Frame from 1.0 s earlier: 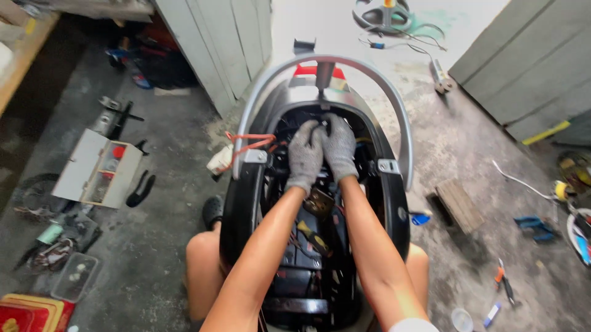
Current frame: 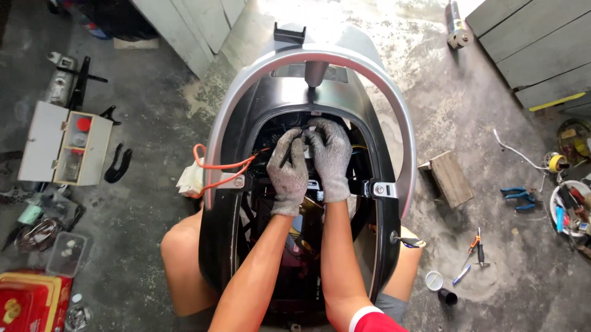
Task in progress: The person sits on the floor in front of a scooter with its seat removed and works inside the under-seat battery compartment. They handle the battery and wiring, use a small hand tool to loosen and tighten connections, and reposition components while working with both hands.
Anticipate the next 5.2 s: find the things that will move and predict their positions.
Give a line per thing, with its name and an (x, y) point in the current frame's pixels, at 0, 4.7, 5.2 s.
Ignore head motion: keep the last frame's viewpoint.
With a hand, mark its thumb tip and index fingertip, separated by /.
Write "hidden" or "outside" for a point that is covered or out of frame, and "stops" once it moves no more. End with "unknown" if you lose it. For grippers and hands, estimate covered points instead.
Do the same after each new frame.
left hand: (297, 139)/(297, 130) (252, 181)/(251, 174) unknown
right hand: (310, 132)/(313, 123) (352, 277)/(379, 253) (358, 283)/(381, 256)

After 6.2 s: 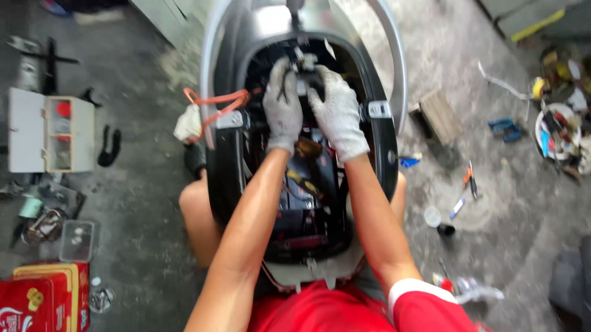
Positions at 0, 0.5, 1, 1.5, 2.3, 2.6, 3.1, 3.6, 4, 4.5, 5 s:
wire bundle with white connectors: (303, 66) (296, 66) (292, 75) (294, 66) (296, 67) (296, 68) (296, 70) (294, 69) (299, 71) stops
short black tie strip: (282, 89) (278, 90) (268, 94) (269, 92) (273, 93) (272, 94) (272, 93) (256, 70) hidden hidden hidden
left hand: (291, 75)/(285, 61) (284, 77)/(280, 65) (280, 77)/(280, 66) (279, 75)/(281, 65) (283, 77)/(283, 66) (284, 77)/(283, 65) (282, 78)/(281, 65) (274, 64)/(283, 71) (281, 81)/(284, 73) (274, 78)/(273, 72) (287, 72)/(279, 70)
right hand: (311, 89)/(320, 66) (303, 79)/(303, 47) (300, 74)/(298, 64) (311, 69)/(299, 49) (312, 64)/(299, 47) (318, 66)/(300, 49) (324, 73)/(303, 47) (319, 64)/(304, 48) (311, 67)/(309, 48) (314, 71)/(312, 51) (329, 82)/(317, 59)

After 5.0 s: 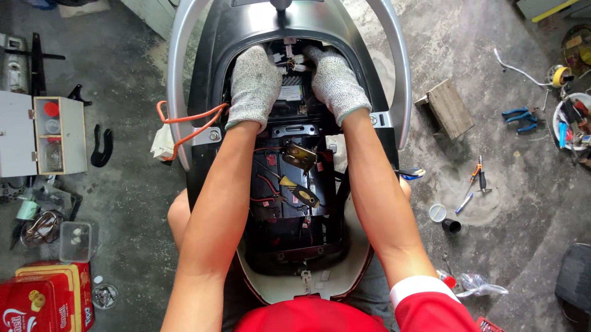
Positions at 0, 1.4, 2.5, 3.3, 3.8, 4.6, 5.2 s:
wire bundle with white connectors: (291, 63) (286, 59) (283, 61) (278, 62) (276, 59) (279, 64) (280, 60)
left hand: (273, 63)/(264, 61) (272, 59)/(274, 57) (274, 57)/(272, 58) (273, 64)/(271, 63) (268, 60)/(265, 59) (256, 71)/(258, 65) (260, 69)/(260, 55)
right hand: (320, 74)/(306, 48) (287, 68)/(291, 53) (289, 69)/(284, 56) (280, 69)/(278, 53) (284, 67)/(276, 54) (302, 81)/(294, 58) (300, 75)/(297, 59)

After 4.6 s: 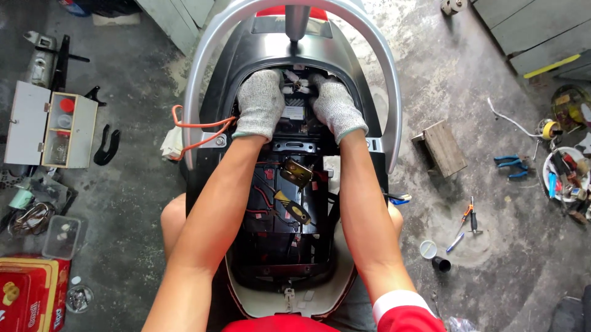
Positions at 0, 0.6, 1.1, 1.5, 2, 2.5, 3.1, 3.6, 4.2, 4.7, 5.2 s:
wire bundle with white connectors: (296, 85) (298, 81) (307, 68) (318, 53) (328, 45) (329, 39) (321, 36) (321, 38) stops
left hand: (276, 88)/(278, 83) (279, 87)/(281, 75) (288, 72)/(290, 66) (313, 62)/(305, 52) (310, 51)/(312, 46) (330, 36)/(326, 41) (312, 6)/(307, 15) (313, 34)/(312, 28) (316, 36)/(314, 27) (318, 32)/(315, 28) (319, 36)/(318, 30)
right hand: (316, 101)/(311, 81) (314, 96)/(313, 82) (328, 76)/(327, 62) (320, 81)/(327, 64) (316, 59)/(319, 66) (320, 54)/(324, 49) (300, 53)/(311, 49) stops

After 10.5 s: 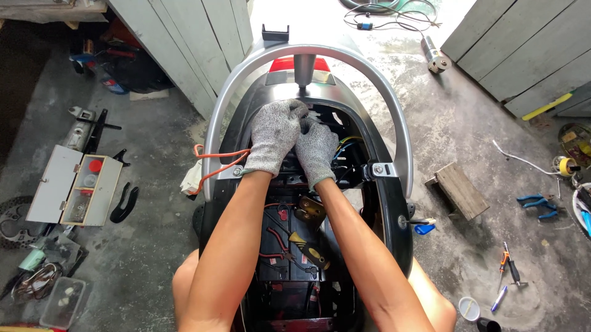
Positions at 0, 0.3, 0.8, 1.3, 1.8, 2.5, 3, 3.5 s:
wire bundle with white connectors: (310, 117) (310, 116) (310, 115) (301, 113) (299, 115) (304, 117) (297, 115) (298, 117)
left hand: (304, 110)/(304, 109) (302, 110)/(303, 110) (303, 104)/(301, 104) (287, 101)/(285, 104) (295, 122)/(288, 119) (301, 128)/(291, 122) (283, 120)/(287, 114) (235, 83)/(242, 75)
right hand: (292, 128)/(300, 124) (291, 126)/(300, 124) (290, 125)/(299, 125) (297, 116)/(301, 122) (300, 118)/(301, 120) (302, 122)/(300, 122) (298, 120)/(296, 132) (297, 122)/(292, 127)

